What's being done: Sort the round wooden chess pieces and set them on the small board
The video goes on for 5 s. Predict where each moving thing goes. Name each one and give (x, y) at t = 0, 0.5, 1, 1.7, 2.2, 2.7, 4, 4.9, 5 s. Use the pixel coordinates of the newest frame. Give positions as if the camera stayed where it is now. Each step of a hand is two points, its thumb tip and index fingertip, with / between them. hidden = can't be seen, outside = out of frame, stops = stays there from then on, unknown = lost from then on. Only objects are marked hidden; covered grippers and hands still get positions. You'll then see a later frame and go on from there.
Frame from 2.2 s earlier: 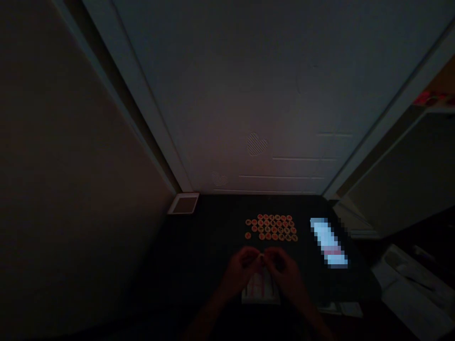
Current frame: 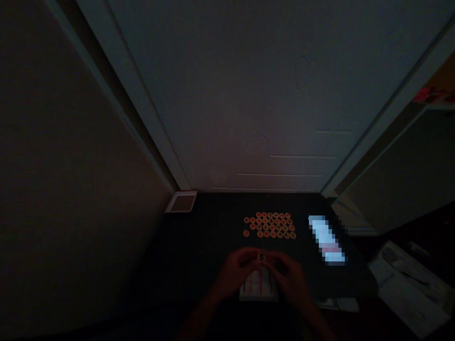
round wooden chess piece: (262, 258) (260, 258) (264, 257) (258, 269) (249, 271) (247, 274) stops
small white board with red lines: (258, 281) (258, 281) (258, 281) (255, 276) (256, 272) stops
left hand: (262, 262)/(263, 255) (261, 263)/(263, 257) (250, 265)/(250, 257) (245, 310)/(245, 256) (248, 307)/(246, 257) (248, 308)/(246, 259) (247, 307)/(246, 261) (245, 273)/(249, 262) (245, 273)/(249, 266)
right hand: (265, 264)/(263, 256) (265, 264)/(263, 256) (267, 258)/(264, 256) (259, 268)/(257, 266) (250, 272)/(250, 273) (250, 277)/(249, 278) (252, 281)/(249, 281) (273, 264)/(273, 261) (273, 264)/(273, 262)

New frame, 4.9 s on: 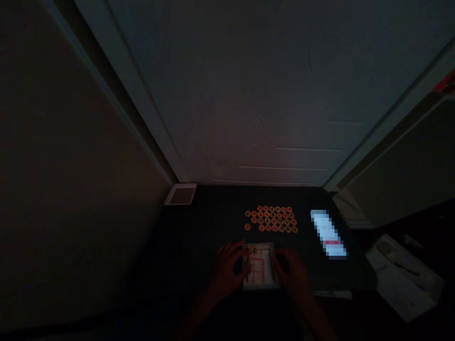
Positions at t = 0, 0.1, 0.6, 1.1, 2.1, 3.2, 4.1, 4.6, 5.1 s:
small white board with red lines: (259, 265) (260, 265) (259, 265) (259, 265) (259, 264) (258, 258) stops
left hand: (247, 266)/(250, 255) (246, 266)/(250, 259) (245, 263)/(249, 255) (247, 266)/(255, 251) (251, 270)/(258, 256) (245, 261)/(254, 248) (243, 261)/(244, 241) (239, 249)/(240, 232) (245, 215)/(249, 211)
right hand: (275, 257)/(274, 254) (274, 257)/(274, 255) (275, 257)/(274, 256) (275, 256)/(274, 255) (275, 256)/(274, 256) (273, 250)/(271, 251) (296, 242)/(293, 237) stops

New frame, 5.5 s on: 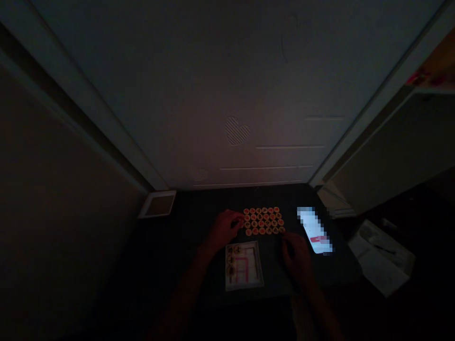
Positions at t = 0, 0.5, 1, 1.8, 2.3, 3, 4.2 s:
round wooden chess piece: (282, 230) (282, 230) (282, 230) (282, 230) (282, 230) (282, 233) (248, 260)
left hand: (243, 222)/(246, 220) (257, 213)/(260, 212) (267, 222)/(269, 222) (258, 218)/(263, 217) (258, 224)/(263, 223) (212, 252)/(216, 248) (245, 265)/(246, 258)
right hand: (286, 245)/(282, 238) (287, 244)/(284, 237) (288, 244)/(284, 237) (287, 242)/(283, 236) (286, 242)/(284, 235) (283, 241)/(283, 234) (249, 273)/(246, 263)

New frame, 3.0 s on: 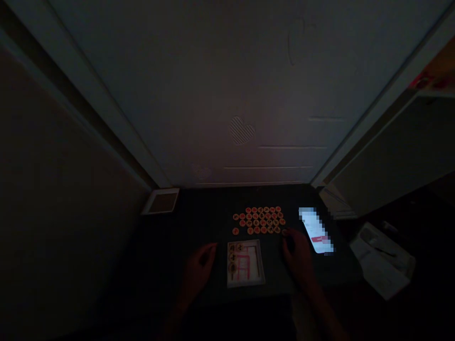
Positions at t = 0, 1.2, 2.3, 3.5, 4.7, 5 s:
round wooden chess piece: (284, 232) (250, 257) (245, 259) (249, 258) stops
left hand: (215, 248)/(218, 245) (247, 262)/(248, 256) (244, 256)/(243, 257) (249, 260)/(247, 255) (251, 264)/(251, 257) (251, 264)/(251, 256)
right hand: (285, 240)/(285, 233) (251, 270)/(248, 260) (248, 268)/(245, 257) (252, 264)/(249, 255) (256, 262)/(254, 258) (255, 265)/(254, 259)

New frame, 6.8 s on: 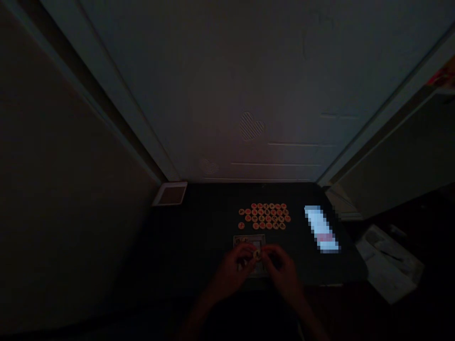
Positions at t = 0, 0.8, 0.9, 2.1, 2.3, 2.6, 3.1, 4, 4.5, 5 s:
round wooden chess piece: (257, 254) (254, 253) (254, 253) (261, 251) (265, 251) (265, 250) (262, 256) (267, 250) (271, 252) (262, 256)
left hand: (257, 260)/(257, 251) (251, 251)/(253, 250) (251, 251)/(253, 250) (245, 253)/(247, 249) (232, 249)/(235, 249) (231, 253)/(234, 248) (233, 257)/(237, 248) stops
right hand: (263, 254)/(261, 252) (256, 259)/(254, 250) (257, 259)/(254, 249) (261, 253)/(261, 251) (268, 251)/(265, 248) (268, 249)/(264, 247) (261, 255)/(262, 255) (267, 252)/(265, 246) (270, 252)/(271, 252) (265, 255)/(263, 251)

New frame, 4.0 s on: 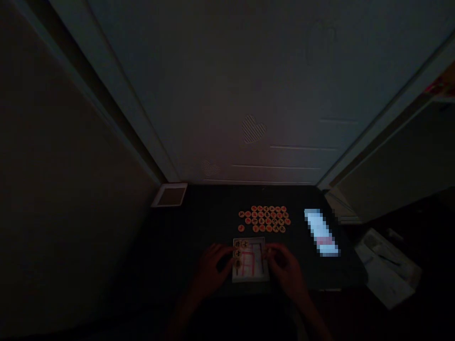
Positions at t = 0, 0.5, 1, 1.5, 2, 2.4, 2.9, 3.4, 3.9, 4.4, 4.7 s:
round wooden chess piece: (267, 253) (271, 256) (262, 260) (244, 259) (238, 265) (241, 269) (241, 266) (242, 258) (242, 258) (251, 257) (244, 264)
left hand: (232, 260)/(236, 252) (232, 258)/(235, 251) (232, 260)/(234, 250) (232, 261)/(237, 253) (233, 262)/(237, 255) (234, 262)/(237, 253) (233, 260)/(236, 255) (244, 258)/(244, 260) (242, 259)/(244, 258) (231, 262)/(232, 252) (231, 274)/(234, 267)
right hand: (268, 255)/(266, 249) (270, 256)/(271, 255) (266, 259)/(263, 254) (246, 261)/(245, 261) (242, 269)/(239, 272) (242, 273)/(240, 275) (243, 267)/(242, 265) (247, 265)/(243, 258) (244, 272)/(239, 259) (252, 259)/(249, 259) (245, 265)/(243, 266)

